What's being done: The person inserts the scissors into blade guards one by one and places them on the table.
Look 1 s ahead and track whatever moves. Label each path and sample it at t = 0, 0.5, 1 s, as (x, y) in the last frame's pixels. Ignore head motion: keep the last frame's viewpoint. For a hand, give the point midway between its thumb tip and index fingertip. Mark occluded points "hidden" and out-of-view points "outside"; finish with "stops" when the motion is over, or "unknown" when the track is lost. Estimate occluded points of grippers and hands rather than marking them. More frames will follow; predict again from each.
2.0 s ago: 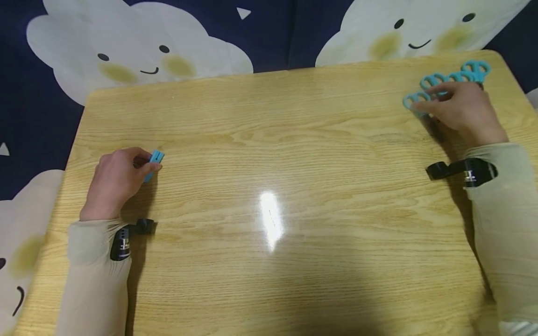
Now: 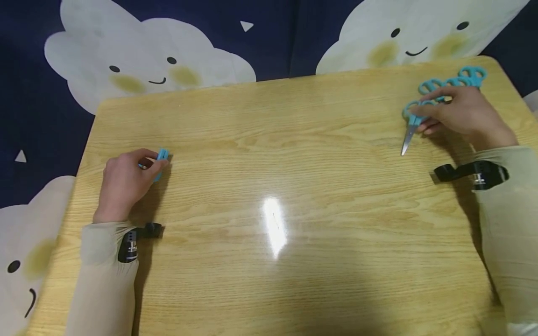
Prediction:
blue-handled scissors: (414, 123) (411, 118) (408, 110)
blue plastic blade guard: (161, 163) (167, 156) (172, 152)
left hand: (165, 158) (171, 151) (176, 152)
right hand: (418, 101) (421, 99) (426, 93)

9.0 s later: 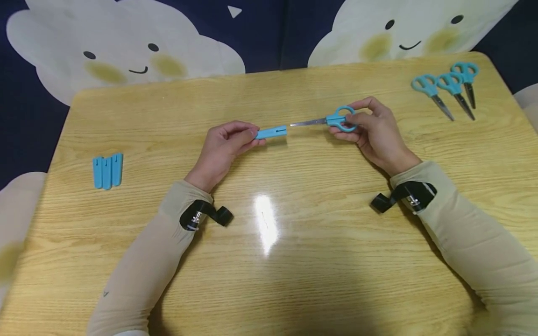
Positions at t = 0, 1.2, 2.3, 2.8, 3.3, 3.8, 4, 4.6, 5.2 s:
blue-handled scissors: (330, 120) (325, 125) (319, 129) (315, 130) (311, 132) (309, 133) (308, 134) stops
right hand: (352, 111) (348, 115) (341, 119) (337, 121) (333, 122) (330, 124) (330, 125) stops

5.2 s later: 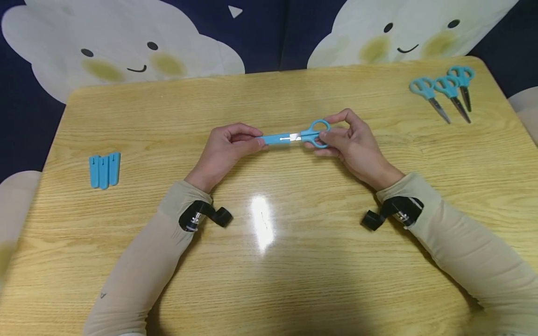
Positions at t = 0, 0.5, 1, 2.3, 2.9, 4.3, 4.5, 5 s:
blue-handled scissors: (304, 135) (303, 136) (302, 137) (298, 138) (294, 137) stops
right hand: (326, 127) (325, 130) (324, 130) (319, 131) (314, 130) stops

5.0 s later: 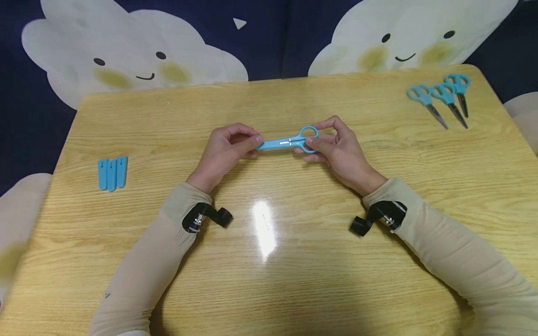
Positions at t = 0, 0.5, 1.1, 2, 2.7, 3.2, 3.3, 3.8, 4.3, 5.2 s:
blue-handled scissors: (293, 142) (293, 142) (286, 145) (278, 141) (277, 141) (277, 142) (277, 141) (278, 137) (281, 131) (281, 131)
blue plastic blade guard: (273, 144) (272, 145) (265, 146) (259, 144) (259, 143) (259, 143) (259, 143) (261, 138) (262, 132) (263, 132)
left hand: (263, 138) (275, 144) (268, 147) (261, 145) (260, 145) (259, 144) (259, 143) (259, 138) (262, 132) (261, 132)
right hand: (313, 134) (313, 134) (306, 138) (296, 134) (296, 135) (296, 134) (296, 134) (297, 130) (299, 123) (300, 123)

